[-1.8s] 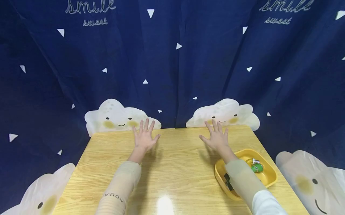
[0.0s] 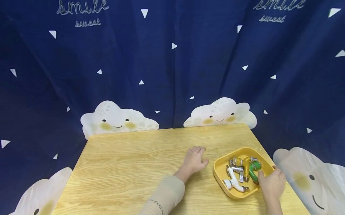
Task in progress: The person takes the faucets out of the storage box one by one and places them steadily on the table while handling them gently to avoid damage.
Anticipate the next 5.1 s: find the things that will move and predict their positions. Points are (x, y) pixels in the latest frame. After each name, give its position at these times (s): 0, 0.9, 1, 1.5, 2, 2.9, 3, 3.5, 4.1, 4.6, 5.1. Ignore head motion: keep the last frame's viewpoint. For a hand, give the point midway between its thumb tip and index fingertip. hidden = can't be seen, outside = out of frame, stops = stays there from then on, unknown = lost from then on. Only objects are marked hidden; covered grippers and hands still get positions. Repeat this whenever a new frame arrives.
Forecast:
yellow plastic storage box: (244, 173) (244, 172) (244, 173) (244, 173) (240, 172) (228, 167) (225, 166) (216, 164) (206, 163) (198, 163) (189, 162)
white faucet: (233, 182) (233, 181) (233, 181) (233, 181) (231, 180) (223, 177) (221, 176) (212, 174) (205, 174) (198, 174) (190, 174)
yellow faucet: (245, 163) (245, 162) (246, 162) (245, 162) (241, 161) (229, 158) (226, 156) (215, 154) (205, 153) (197, 152) (188, 152)
chrome faucet: (237, 170) (237, 169) (237, 169) (237, 169) (234, 168) (223, 164) (220, 163) (211, 161) (202, 161) (194, 161) (186, 161)
left hand: (208, 154) (217, 160) (217, 160) (219, 162) (217, 162) (207, 163) (205, 163) (196, 163) (187, 166) (181, 169) (173, 168)
right hand: (270, 170) (267, 184) (265, 184) (264, 185) (262, 182) (250, 173) (247, 171) (236, 166) (226, 162) (218, 160) (208, 158)

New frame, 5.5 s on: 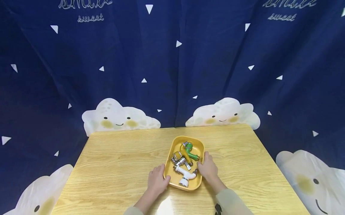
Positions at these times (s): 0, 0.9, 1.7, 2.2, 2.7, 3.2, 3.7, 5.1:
yellow plastic storage box: (184, 163) (171, 163) (164, 164) (158, 165) (153, 166) (148, 165) (147, 164) (145, 161)
white faucet: (186, 174) (174, 174) (168, 175) (162, 176) (157, 177) (153, 176) (151, 175) (149, 172)
yellow faucet: (183, 152) (170, 152) (162, 154) (156, 155) (150, 155) (146, 155) (144, 154) (143, 151)
chrome faucet: (181, 161) (169, 161) (162, 163) (155, 164) (151, 164) (147, 164) (145, 162) (144, 161)
left hand: (169, 170) (157, 176) (149, 177) (143, 179) (138, 181) (133, 179) (131, 177) (130, 174)
right hand: (203, 158) (189, 156) (181, 156) (176, 156) (171, 156) (167, 155) (165, 153) (163, 151)

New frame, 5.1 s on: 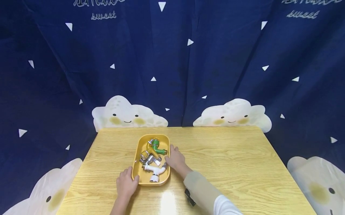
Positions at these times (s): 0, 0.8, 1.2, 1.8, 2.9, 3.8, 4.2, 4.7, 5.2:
white faucet: (155, 170) (155, 170) (155, 170) (155, 170) (153, 170) (152, 170) (153, 169) (153, 164) (157, 154)
left hand: (136, 171) (137, 164) stops
right hand: (170, 151) (169, 160) (169, 162) (158, 157) (150, 171) (151, 172) (151, 172) (152, 167) (155, 156)

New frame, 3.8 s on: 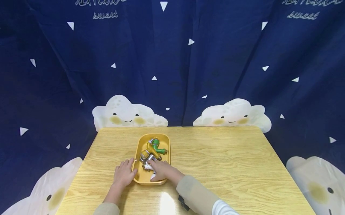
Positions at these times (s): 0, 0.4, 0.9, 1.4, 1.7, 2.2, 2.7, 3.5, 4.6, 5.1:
white faucet: (153, 170) (153, 169) (153, 163) (157, 154) (164, 146) (177, 140) (182, 144) (185, 147) (184, 147) (188, 148)
right hand: (151, 171) (151, 171) (152, 166) (155, 155) (162, 148) (176, 141) (182, 146) (183, 146) (182, 145) (170, 139)

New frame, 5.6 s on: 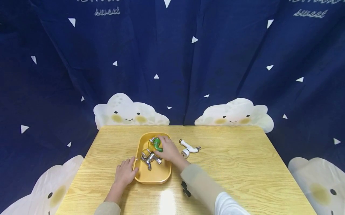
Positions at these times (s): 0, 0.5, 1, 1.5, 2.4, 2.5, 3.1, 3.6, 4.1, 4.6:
yellow faucet: (151, 148) (151, 148) (150, 148) (150, 151) (150, 157) (150, 157) (151, 155) (152, 149) (157, 139) (174, 136)
right hand: (158, 143) (153, 150) (149, 153) unknown

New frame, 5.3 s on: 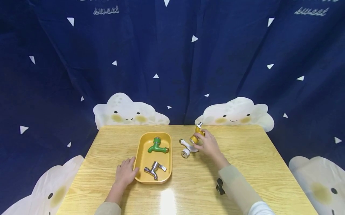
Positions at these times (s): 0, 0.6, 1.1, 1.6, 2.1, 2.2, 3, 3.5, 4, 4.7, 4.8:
yellow faucet: (199, 134) (209, 140) (213, 144) (212, 145) (212, 146) (212, 146) (214, 148) stops
right hand: (195, 140) (205, 145) (209, 148) (209, 147) (209, 147) (209, 147) (198, 138) (179, 141) (161, 151) (152, 165) (152, 166)

